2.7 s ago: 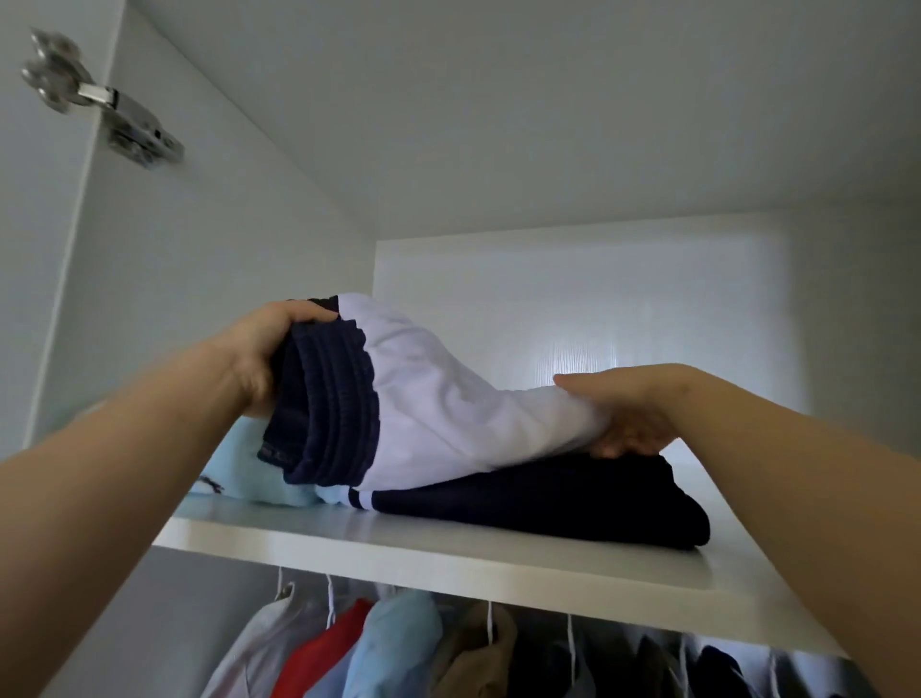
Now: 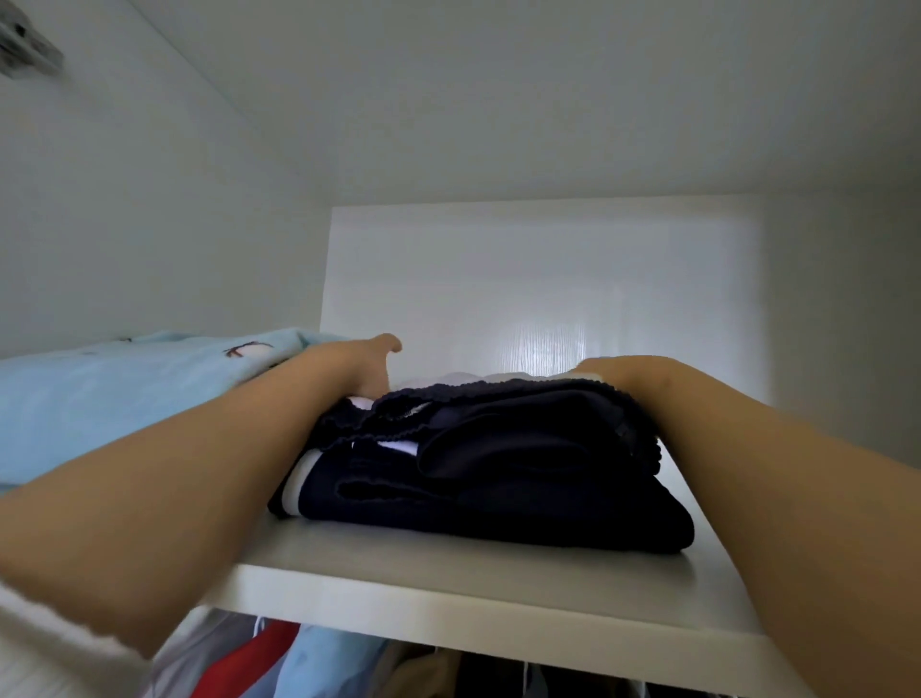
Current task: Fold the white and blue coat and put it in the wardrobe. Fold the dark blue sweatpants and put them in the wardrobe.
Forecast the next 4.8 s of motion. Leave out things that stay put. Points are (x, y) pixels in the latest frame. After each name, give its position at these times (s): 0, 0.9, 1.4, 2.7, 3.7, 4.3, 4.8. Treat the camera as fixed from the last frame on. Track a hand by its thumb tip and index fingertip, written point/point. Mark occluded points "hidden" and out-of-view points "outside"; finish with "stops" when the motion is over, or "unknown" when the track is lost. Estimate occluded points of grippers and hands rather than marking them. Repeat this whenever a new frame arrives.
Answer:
white and navy coat: (497, 422) (416, 401) hidden hidden hidden hidden hidden
left hand: (379, 399)/(391, 354) (447, 413)/(484, 423) unknown
right hand: (552, 398)/(562, 405) (564, 437)/(594, 368) unknown

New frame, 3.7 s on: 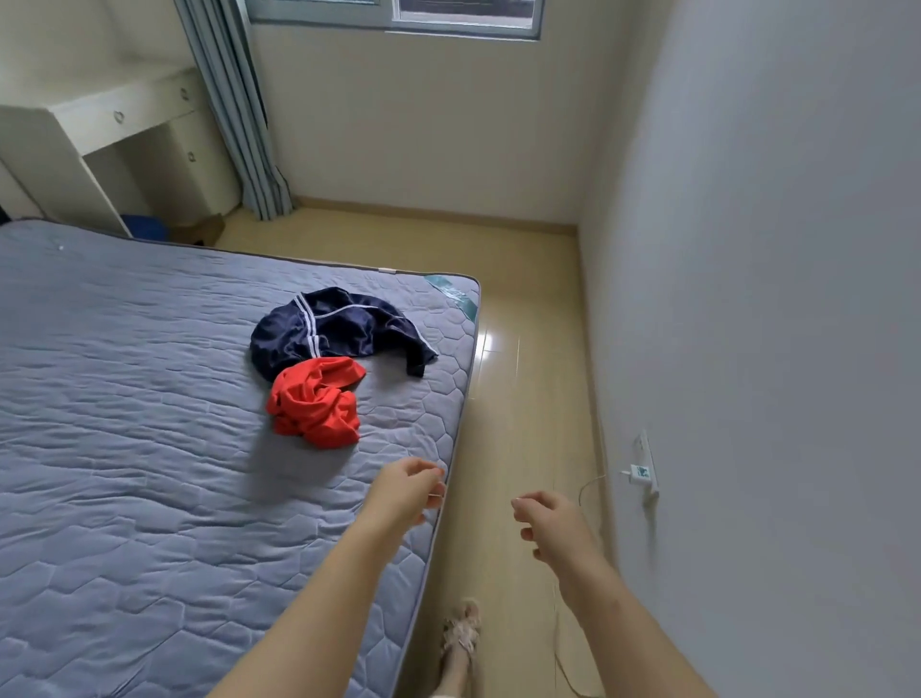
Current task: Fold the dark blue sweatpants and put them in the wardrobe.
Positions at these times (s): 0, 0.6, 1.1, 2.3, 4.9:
dark blue striped sweatpants: (338, 325) (338, 325) (338, 325) (366, 327) (258, 180)
left hand: (437, 470)/(448, 473) (407, 286)/(414, 284) (389, 297)/(394, 290) (377, 328)/(369, 348) outside
right hand: (513, 501)/(507, 508) (455, 300)/(452, 301) (430, 291)/(427, 293) (438, 338)/(429, 335) (264, 47)/(262, 52)

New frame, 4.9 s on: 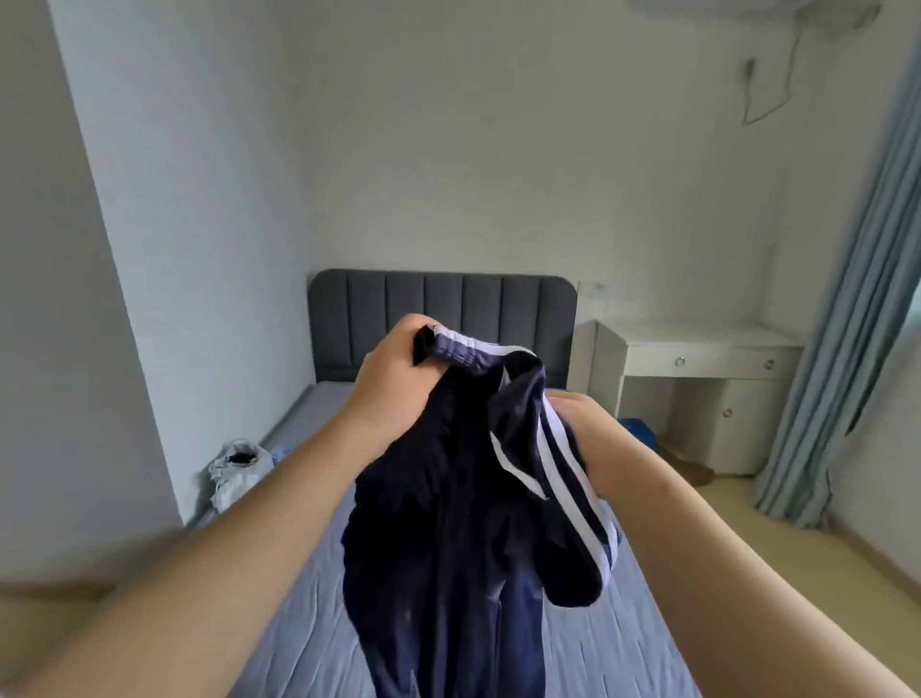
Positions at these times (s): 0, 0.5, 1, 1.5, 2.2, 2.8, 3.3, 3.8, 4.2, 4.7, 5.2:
dark blue striped sweatpants: (460, 525) (417, 466) (482, 440) (466, 361) (470, 415) (446, 425) (404, 436) (308, 476) (161, 449) outside (118, 488)
left hand: (448, 344)/(448, 340) (465, 269)/(434, 257) (396, 356)/(406, 342) (284, 61)/(309, 61) (388, 228)/(394, 232) (420, 236)/(426, 210) (323, 225)/(316, 170) (136, 326)/(169, 272) outside outside outside
right hand: (523, 418)/(508, 423) (466, 284)/(454, 271) (542, 163)/(532, 170) (635, 42)/(584, 73) (518, 219)/(524, 229) (462, 243)/(437, 203) (396, 229)/(429, 210) (221, 223)/(218, 229) outside outside (91, 344)/(101, 355)

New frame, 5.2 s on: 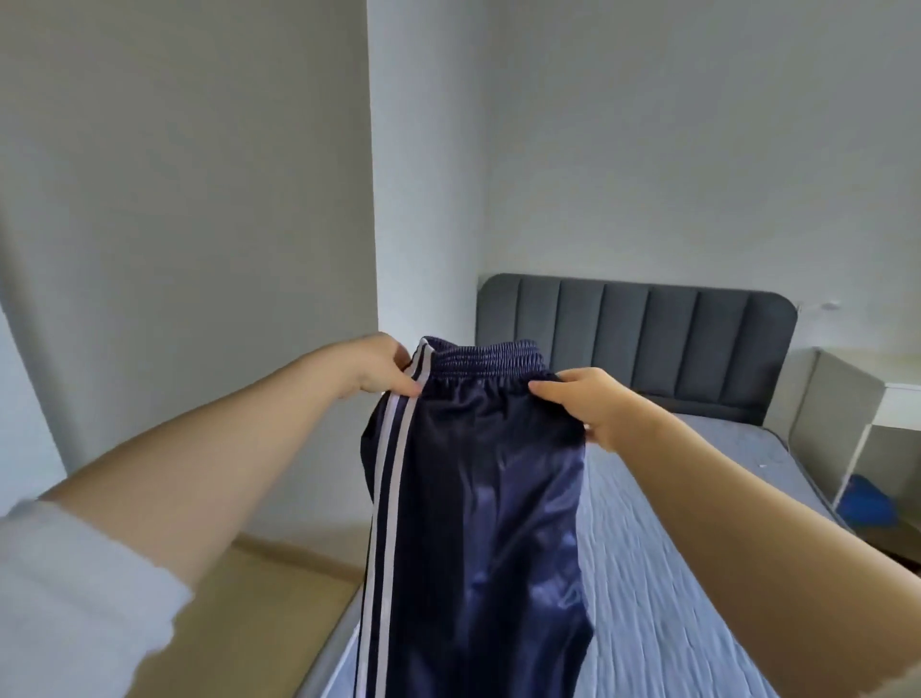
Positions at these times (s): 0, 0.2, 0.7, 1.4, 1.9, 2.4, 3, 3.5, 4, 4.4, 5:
dark blue striped sweatpants: (482, 533) (507, 471) (544, 387) outside outside outside outside outside outside outside outside
left hand: (420, 390)/(409, 387) (465, 301)/(469, 289) (486, 260)/(478, 250) outside outside outside outside outside outside outside outside
right hand: (524, 388)/(525, 400) (569, 306)/(564, 321) (637, 264)/(618, 256) outside outside outside outside outside outside outside outside

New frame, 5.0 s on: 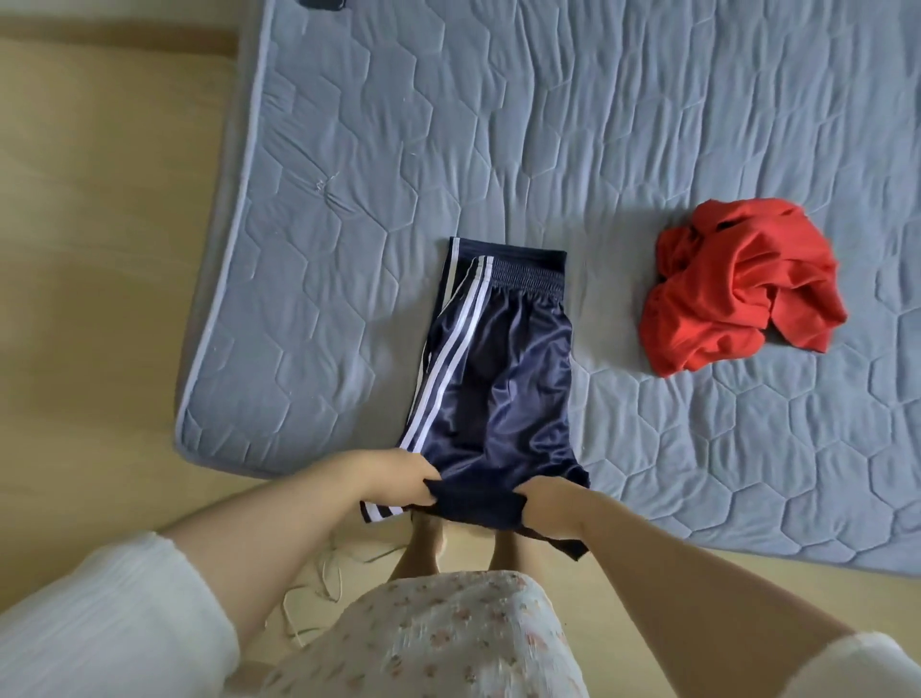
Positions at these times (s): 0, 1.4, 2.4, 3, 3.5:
dark blue striped sweatpants: (492, 403) (510, 307) (506, 313) (443, 297) hidden
left hand: (429, 493)/(420, 502) (447, 277)/(413, 226) (461, 318)/(440, 300) (379, 279)/(401, 295) unknown
right hand: (525, 504)/(508, 506) (574, 291)/(618, 255) (547, 326)/(574, 325) (496, 267)/(485, 286) unknown

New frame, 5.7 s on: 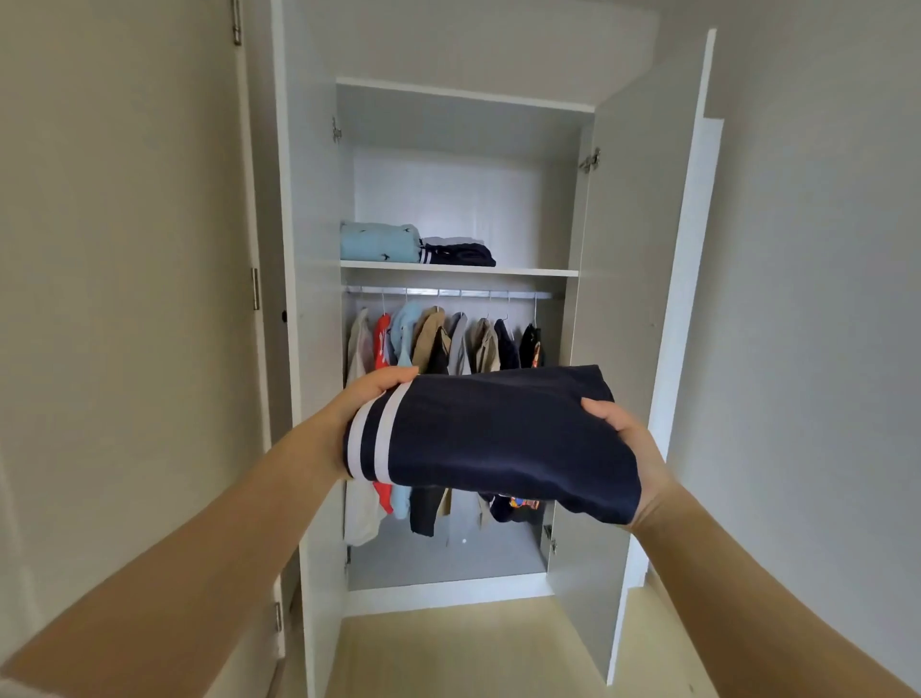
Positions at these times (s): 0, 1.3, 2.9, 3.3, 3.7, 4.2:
dark blue striped sweatpants: (492, 436) (487, 273) (454, 242) stops
left hand: (416, 368)/(420, 384) (457, 250)/(464, 255) (433, 228)/(429, 222) unknown
right hand: (577, 402)/(559, 418) (517, 260)/(506, 262) (485, 224)/(486, 216) unknown

